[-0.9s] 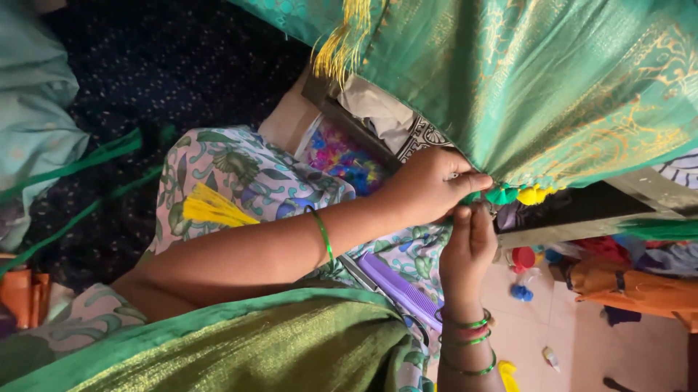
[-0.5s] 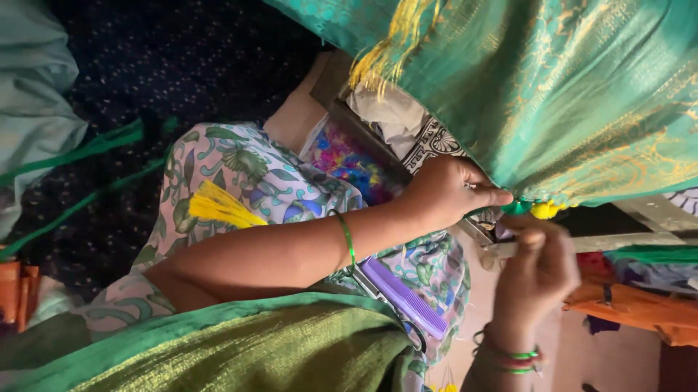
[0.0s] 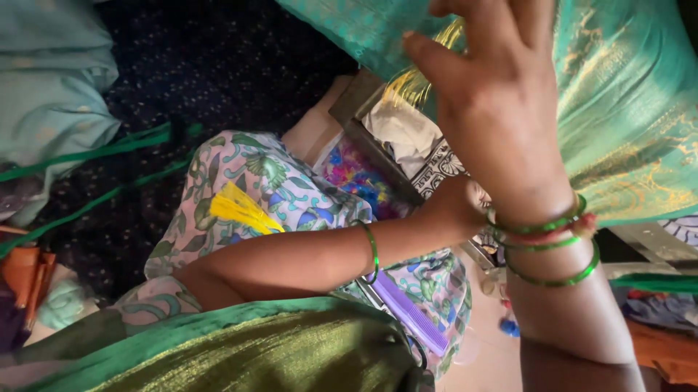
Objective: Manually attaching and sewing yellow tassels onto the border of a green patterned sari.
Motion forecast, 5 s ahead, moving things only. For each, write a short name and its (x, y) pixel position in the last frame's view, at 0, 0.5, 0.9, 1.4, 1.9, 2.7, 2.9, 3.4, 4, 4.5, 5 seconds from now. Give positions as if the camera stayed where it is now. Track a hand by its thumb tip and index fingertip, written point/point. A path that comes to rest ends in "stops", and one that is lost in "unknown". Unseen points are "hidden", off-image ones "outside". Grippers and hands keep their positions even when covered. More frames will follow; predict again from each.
green sari with gold pattern: (583, 109) (553, 84) (547, 112) (531, 115) (531, 121) (530, 122) (530, 121) (538, 106) (543, 86) (539, 105) (554, 95)
green tassel thread bundle: (504, 219) (493, 212) (485, 206) (501, 205) (499, 210) (499, 207) (494, 210) (455, 217) (473, 206) (489, 198) (468, 185)
thin gold thread strand: hidden (458, 113) (486, 231) (485, 226) (483, 221) (506, 252) (505, 253) (497, 199) (502, 202) (505, 204) (495, 190)
left hand: (505, 216)/(506, 201) (485, 209)/(483, 208) (504, 199)/(498, 208) (510, 191)/(508, 198) (509, 195)/(510, 203) (510, 192)/(495, 207) (510, 200)/(497, 209) (488, 207)/(494, 191) (476, 198)/(490, 185) (482, 200)/(487, 196) (478, 192)/(482, 190)
right hand: (456, 73)/(426, 55) (489, 144)/(465, 136) (506, 240)/(504, 230) (624, 286)/(628, 277) (491, 242)/(517, 238) (541, 271)/(547, 252) (522, 275)/(530, 253) (521, 198)/(519, 186) (503, 160)/(503, 161) (517, 214)/(520, 202) (505, 160)/(495, 155)

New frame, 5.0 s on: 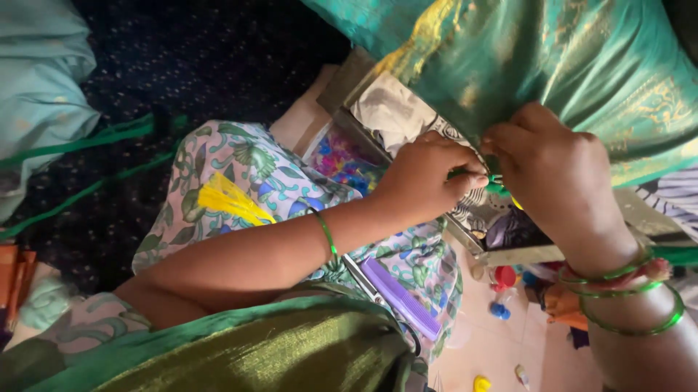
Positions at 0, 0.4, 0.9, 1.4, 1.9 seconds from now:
green sari with gold pattern: (551, 76) (540, 92) (536, 87) (536, 80) (538, 100)
green tassel thread bundle: (464, 173) (469, 181) (470, 179) (469, 175) (480, 190)
thin gold thread strand: (492, 177) (493, 178) (495, 179) (512, 168) (503, 180)
left hand: (475, 180)/(478, 178) (483, 190)/(485, 190) (482, 186)/(482, 180) (481, 187)/(482, 180) (483, 206)/(469, 196)
right hand: (501, 147)/(491, 142) (500, 190)/(514, 175) (525, 188)/(512, 177) (536, 162)/(540, 149) (509, 190)/(503, 189)

